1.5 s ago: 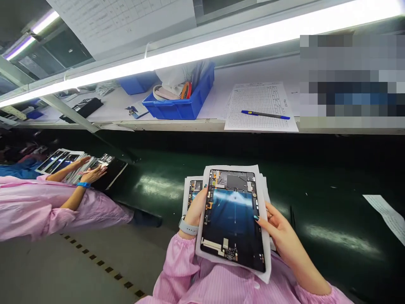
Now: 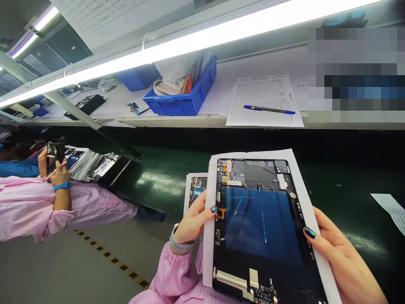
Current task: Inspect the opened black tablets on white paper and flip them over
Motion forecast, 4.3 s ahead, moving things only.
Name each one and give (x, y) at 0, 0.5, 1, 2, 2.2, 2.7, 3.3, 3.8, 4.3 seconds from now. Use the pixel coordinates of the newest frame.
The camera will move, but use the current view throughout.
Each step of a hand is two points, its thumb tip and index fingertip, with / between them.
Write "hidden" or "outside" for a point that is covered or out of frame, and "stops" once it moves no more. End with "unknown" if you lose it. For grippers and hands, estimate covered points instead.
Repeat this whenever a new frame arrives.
opened black tablet: (261, 230) (270, 231) (273, 232) (263, 231) (259, 227) (265, 218) (268, 219) (265, 222) (254, 226)
white paper sheet: (263, 228) (272, 227) (275, 228) (261, 229) (260, 227) (268, 220) (273, 223) (270, 224) (257, 228)
left hand: (217, 207)/(221, 191) (218, 216)/(222, 194) (220, 217)/(224, 195) (220, 212)/(223, 194) (221, 201)/(225, 191) (219, 222)/(222, 208) (219, 222)/(225, 210) (218, 224)/(223, 218) (220, 195)/(228, 199)
right hand: (299, 229)/(295, 203) (315, 241)/(312, 212) (318, 242)/(317, 217) (304, 230)/(297, 209) (295, 228)/(291, 207) (299, 222)/(303, 201) (297, 225)/(300, 202) (297, 227)/(299, 204) (287, 226)/(285, 204)

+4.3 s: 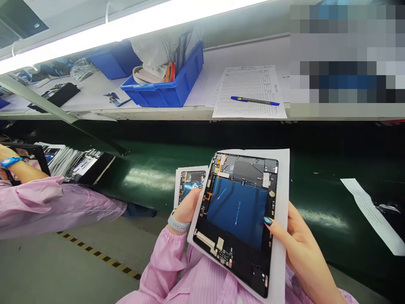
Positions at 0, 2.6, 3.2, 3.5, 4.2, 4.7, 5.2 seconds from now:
opened black tablet: (239, 215) (191, 215) (200, 219) (202, 220) (195, 197) (193, 196) (194, 194)
white paper sheet: (242, 217) (248, 244) (235, 224) (225, 215) (195, 199) (193, 197) (194, 195)
right hand: (268, 214)/(268, 193) (251, 182)/(248, 180) (278, 187)/(255, 183) (256, 201)/(227, 203) (225, 204)/(223, 196) (258, 206)/(253, 206) (240, 206)/(237, 204)

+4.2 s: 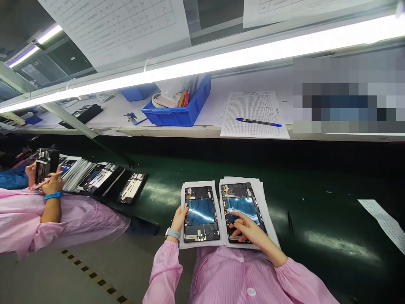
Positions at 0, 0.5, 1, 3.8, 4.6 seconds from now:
opened black tablet: (202, 214) (199, 212) (200, 210) (171, 205) (171, 205)
white paper sheet: (202, 216) (199, 214) (200, 212) (172, 206) (172, 206)
left hand: (191, 203)/(191, 207) (188, 202)/(189, 206) (190, 202)/(190, 203) (160, 196)/(160, 200) (226, 214)/(224, 218)
right hand: (233, 222)/(230, 213) (267, 226)/(262, 226) (248, 226)/(245, 224) (201, 204)/(202, 205) (266, 234)/(267, 237)

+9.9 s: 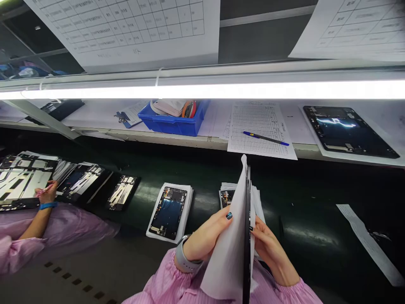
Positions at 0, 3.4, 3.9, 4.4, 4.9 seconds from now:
opened black tablet: (247, 232) (236, 231) (240, 224) (240, 225) (238, 227)
white paper sheet: (231, 241) (261, 244) (245, 225) (244, 226) (241, 228)
left hand: (232, 211)/(245, 209) (225, 193)/(227, 199) (223, 198)/(226, 195) (216, 199)/(224, 202) (213, 196)/(225, 198)
right hand: (248, 226)/(243, 214) (272, 252)/(268, 255) (269, 222)/(271, 222) (273, 229)/(276, 210) (268, 232)/(264, 226)

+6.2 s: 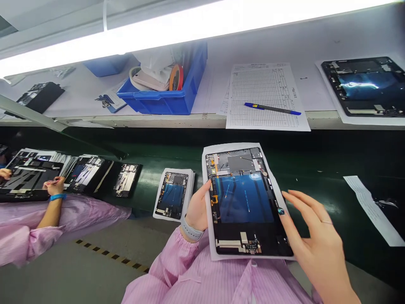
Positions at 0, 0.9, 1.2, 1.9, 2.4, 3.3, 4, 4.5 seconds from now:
opened black tablet: (244, 200) (245, 192) (244, 190) (247, 202) (249, 214) (248, 218) (248, 219) (245, 216)
white paper sheet: (244, 201) (248, 193) (246, 192) (248, 204) (257, 212) (260, 214) (259, 215) (253, 213)
left hand: (212, 180)/(232, 183) (207, 179)/(228, 176) (207, 179)/(228, 176) (213, 183)/(232, 185) (212, 188)/(233, 196) (210, 188)/(225, 188) (212, 188)/(225, 192) (211, 188)/(228, 187)
right hand: (284, 216)/(278, 200) (227, 243)/(221, 241) (226, 245)/(222, 244) (285, 204)/(280, 189) (286, 225)/(282, 205) (290, 234)/(288, 219) (290, 237)/(289, 222) (285, 225)/(284, 215)

